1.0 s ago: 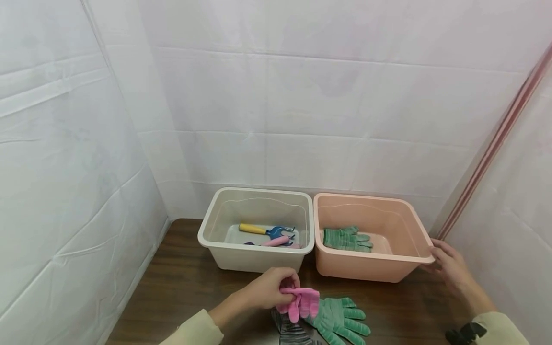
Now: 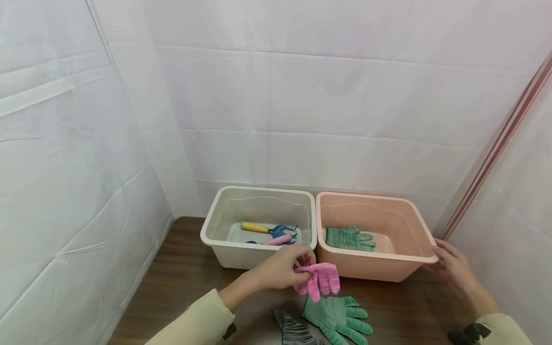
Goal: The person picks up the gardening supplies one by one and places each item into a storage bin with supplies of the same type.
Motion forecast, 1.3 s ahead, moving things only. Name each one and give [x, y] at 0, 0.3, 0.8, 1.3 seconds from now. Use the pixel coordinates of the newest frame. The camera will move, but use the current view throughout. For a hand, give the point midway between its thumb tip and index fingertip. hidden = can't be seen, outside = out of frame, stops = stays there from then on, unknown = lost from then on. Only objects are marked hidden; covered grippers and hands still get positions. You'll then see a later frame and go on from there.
pink glove: [320, 280] [326, 266] [332, 254] [339, 238]
left hand: [305, 266] [311, 257] [317, 244] [323, 230]

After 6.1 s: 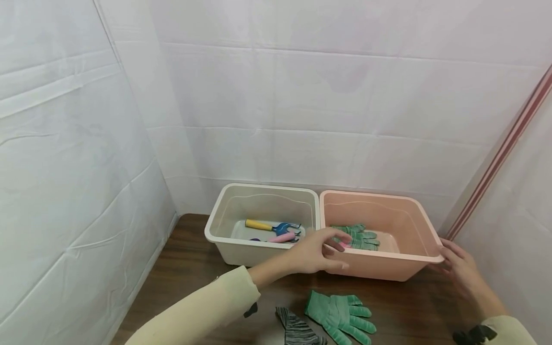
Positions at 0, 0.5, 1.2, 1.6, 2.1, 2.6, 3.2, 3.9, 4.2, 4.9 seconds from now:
green glove: [339, 315] [339, 315] [339, 315] [339, 315] [342, 316] [342, 316] [343, 315] [340, 305] [341, 302] [346, 298]
left hand: [342, 248] [341, 261] [334, 283] [331, 289] [332, 298] [331, 302] [328, 300] [325, 293] [324, 291] [329, 287]

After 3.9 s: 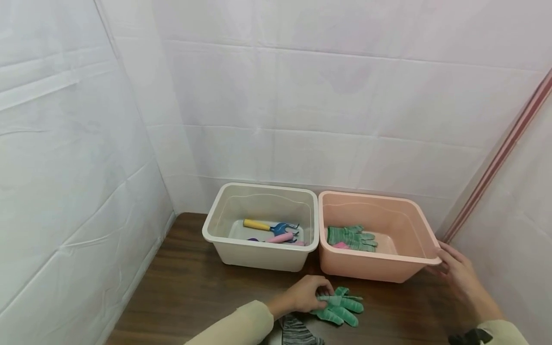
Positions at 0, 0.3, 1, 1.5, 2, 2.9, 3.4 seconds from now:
green glove: [338, 306] [340, 303] [345, 299] [349, 295] [352, 285] [359, 263] [360, 247]
left hand: [322, 294] [322, 292] [327, 288] [330, 283] [333, 273] [340, 253] [342, 238]

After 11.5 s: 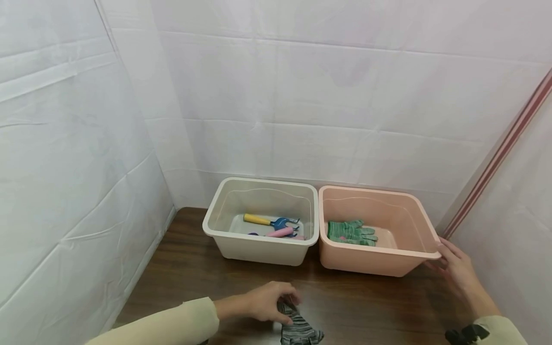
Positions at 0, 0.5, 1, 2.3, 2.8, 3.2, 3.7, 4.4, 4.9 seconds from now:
gray and black striped glove: [297, 326] [297, 326] [297, 325] [309, 304] [318, 293] [323, 283] [325, 277] [338, 264] [340, 253]
left hand: [290, 304] [289, 309] [287, 305] [292, 286] [298, 277] [303, 270] [306, 265] [317, 254] [319, 245]

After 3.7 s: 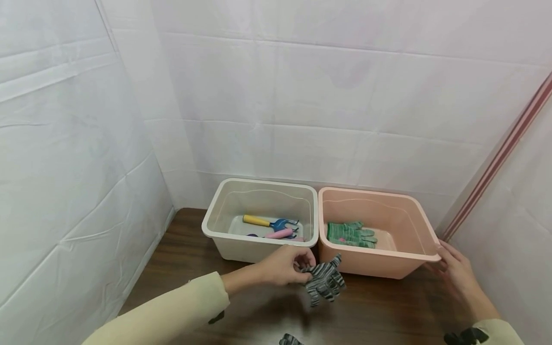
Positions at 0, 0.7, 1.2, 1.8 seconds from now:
gray and black striped glove: [324, 279] [338, 265] [340, 255] [346, 236]
left hand: [306, 267] [317, 255] [319, 246] [325, 231]

